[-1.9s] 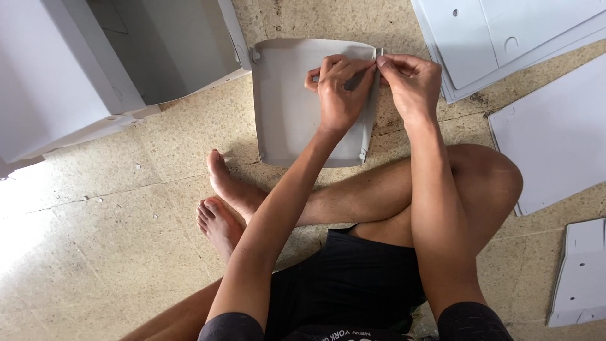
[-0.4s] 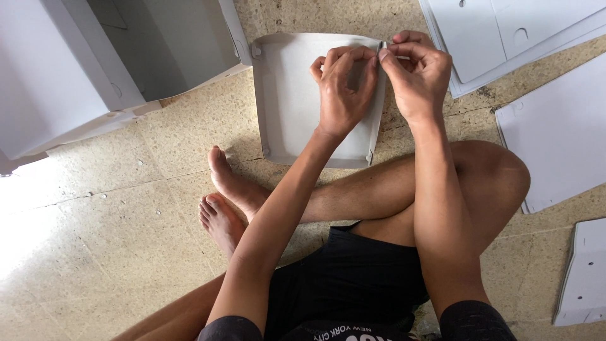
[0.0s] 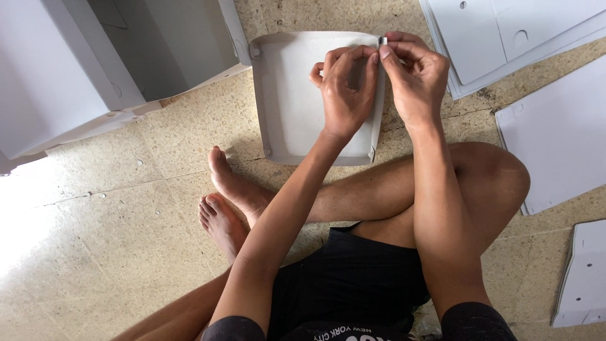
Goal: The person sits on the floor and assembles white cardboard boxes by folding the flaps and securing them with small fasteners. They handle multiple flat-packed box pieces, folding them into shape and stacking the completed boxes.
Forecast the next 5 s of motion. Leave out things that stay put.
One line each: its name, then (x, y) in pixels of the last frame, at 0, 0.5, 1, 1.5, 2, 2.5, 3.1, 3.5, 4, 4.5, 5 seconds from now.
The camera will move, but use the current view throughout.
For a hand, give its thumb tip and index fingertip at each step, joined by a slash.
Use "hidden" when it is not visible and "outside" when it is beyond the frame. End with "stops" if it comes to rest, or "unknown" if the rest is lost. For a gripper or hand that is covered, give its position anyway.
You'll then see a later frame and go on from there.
left hand: (375, 58)/(376, 55) (378, 51)/(380, 43) (377, 51)/(378, 40) (382, 53)/(380, 46) (373, 57)/(371, 51) (372, 51)/(377, 46) (372, 47)/(377, 43) (378, 44)/(377, 45) (373, 55)/(375, 58) (368, 53)/(373, 51) (373, 56)/(374, 47)

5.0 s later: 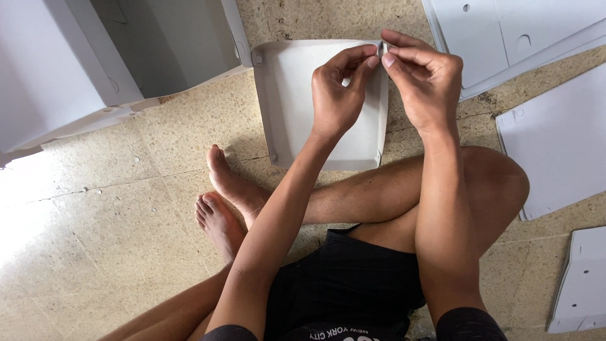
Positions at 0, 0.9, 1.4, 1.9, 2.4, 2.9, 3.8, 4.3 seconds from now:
left hand: (375, 58)/(376, 50) (372, 51)/(377, 51) (368, 65)/(361, 72) (364, 61)/(373, 50) (370, 46)/(374, 42) (379, 58)/(379, 57) (374, 62)/(378, 61) (376, 61)/(379, 54)
right hand: (382, 58)/(382, 50) (372, 59)/(379, 53) (376, 74)/(372, 67) (378, 72)/(384, 59) (390, 51)/(394, 44) (388, 52)/(384, 48) (382, 57)/(382, 55) (384, 57)/(385, 56)

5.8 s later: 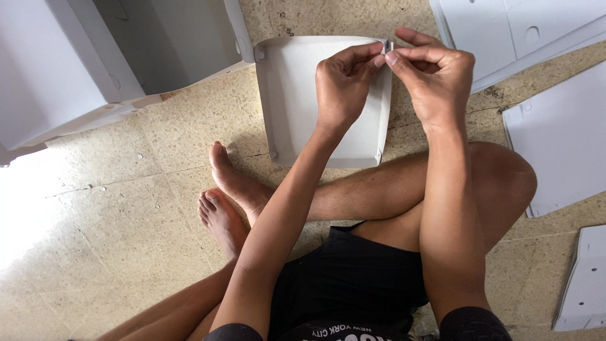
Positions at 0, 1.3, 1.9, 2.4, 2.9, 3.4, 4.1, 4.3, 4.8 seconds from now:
shallow white cardboard box lid: (323, 101) (316, 101) (347, 91) (355, 89) (338, 83) (331, 74) (356, 61) (428, 24) outside
deep white cardboard box base: (174, 38) (174, 38) (174, 38) (174, 38) (174, 38) (174, 38) (178, 23) (238, 23) (265, 13)
left hand: (384, 57)/(381, 46) (367, 61)/(378, 50) (309, 52)/(280, 16) (291, 45)/(299, 34) (318, 154)/(250, 79) (299, 137)/(275, 98) (235, 92)/(259, 66) (279, 108)/(305, 89) (266, 96)/(197, 54)
right hand: (385, 57)/(392, 48) (380, 61)/(380, 55) (415, 44)/(412, 48) (413, 41)/(418, 29) (366, 168)/(410, 100) (357, 158)/(390, 100) (417, 102)/(407, 88) (499, 82)/(493, 61) outside

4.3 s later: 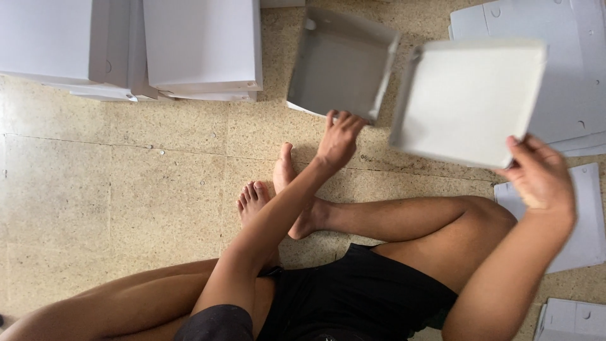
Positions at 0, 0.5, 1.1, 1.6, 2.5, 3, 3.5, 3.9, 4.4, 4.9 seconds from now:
shallow white cardboard box lid: (469, 102) (470, 19) (407, 14) (373, 46) (382, 75) (381, 77) (378, 73) (371, 54) (205, 25) (157, 6)
deep white cardboard box base: (344, 66) (369, 65) (374, 63) (364, 91) (366, 122) (364, 125) (363, 122) (350, 122) (200, 82) hidden
left hand: (346, 129)/(371, 122) (343, 117)/(311, 74) (328, 116)/(329, 83) (337, 109)/(301, 71) (334, 113)/(326, 80) (329, 115)/(328, 83) (332, 108)/(328, 88) (299, 106)/(291, 77) (155, 75)/(109, 70) (245, 94)/(196, 82)
right hand: (512, 142)/(507, 132) (487, 40)/(518, 5) (423, 40)/(435, 4) (399, 90)/(408, 58) (389, 137)/(403, 108) (391, 137)/(407, 108) (383, 130)/(407, 97) (376, 124)/(401, 91) (243, 79)/(235, 27) (336, 98)/(350, 65)

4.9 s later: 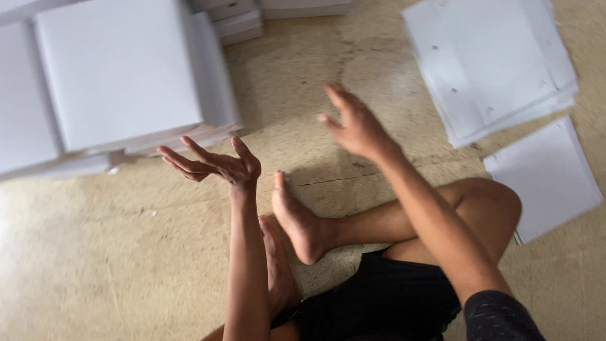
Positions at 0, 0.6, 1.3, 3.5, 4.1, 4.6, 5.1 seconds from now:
die-cut cardboard box blank with holes: (485, 55) (501, 68) (504, 63) outside (404, 114) (371, 113) (368, 113)
left hand: (233, 138)/(183, 140) (393, 161)/(399, 143) (395, 166)/(398, 144) (419, 122)/(410, 113) (330, 159)/(329, 144) (344, 176)/(345, 123) (357, 182)/(360, 164)
right hand: (320, 118)/(326, 84) (450, 121)/(475, 95) (486, 113)/(472, 123) outside (469, 152)/(464, 153) (422, 147)/(445, 144) (431, 140)/(428, 142)

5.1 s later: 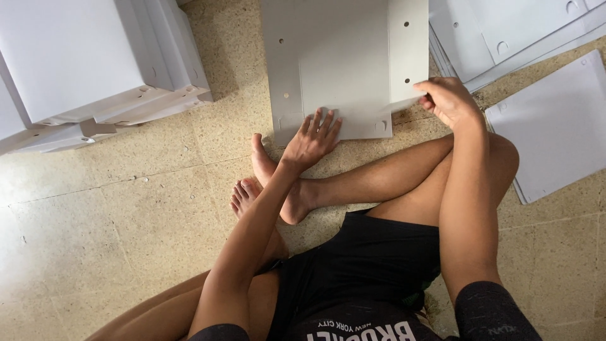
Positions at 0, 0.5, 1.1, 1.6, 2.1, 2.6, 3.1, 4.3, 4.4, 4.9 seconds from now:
die-cut cardboard box blank with holes: (345, 62) (317, 65) (297, 62) (295, 63) (295, 66) (297, 64) (298, 65) (305, 65) stops
left hand: (339, 141)/(340, 122) (353, 111)/(354, 109) (372, 69)/(377, 64) (366, 66)/(370, 53) (359, 67)/(366, 67) (360, 67)/(369, 67) (365, 65)/(371, 65) (374, 59)/(377, 60) (375, 57)/(377, 59) (374, 56)/(375, 64)
right hand: (417, 89)/(416, 92) (394, 76)/(398, 64) (371, 58)/(371, 48) (368, 61)/(369, 49) (372, 73)/(375, 62) (370, 68)/(376, 57) (369, 70)/(377, 58) (382, 62)/(392, 52) (383, 59)/(391, 51) (371, 66)/(388, 50)

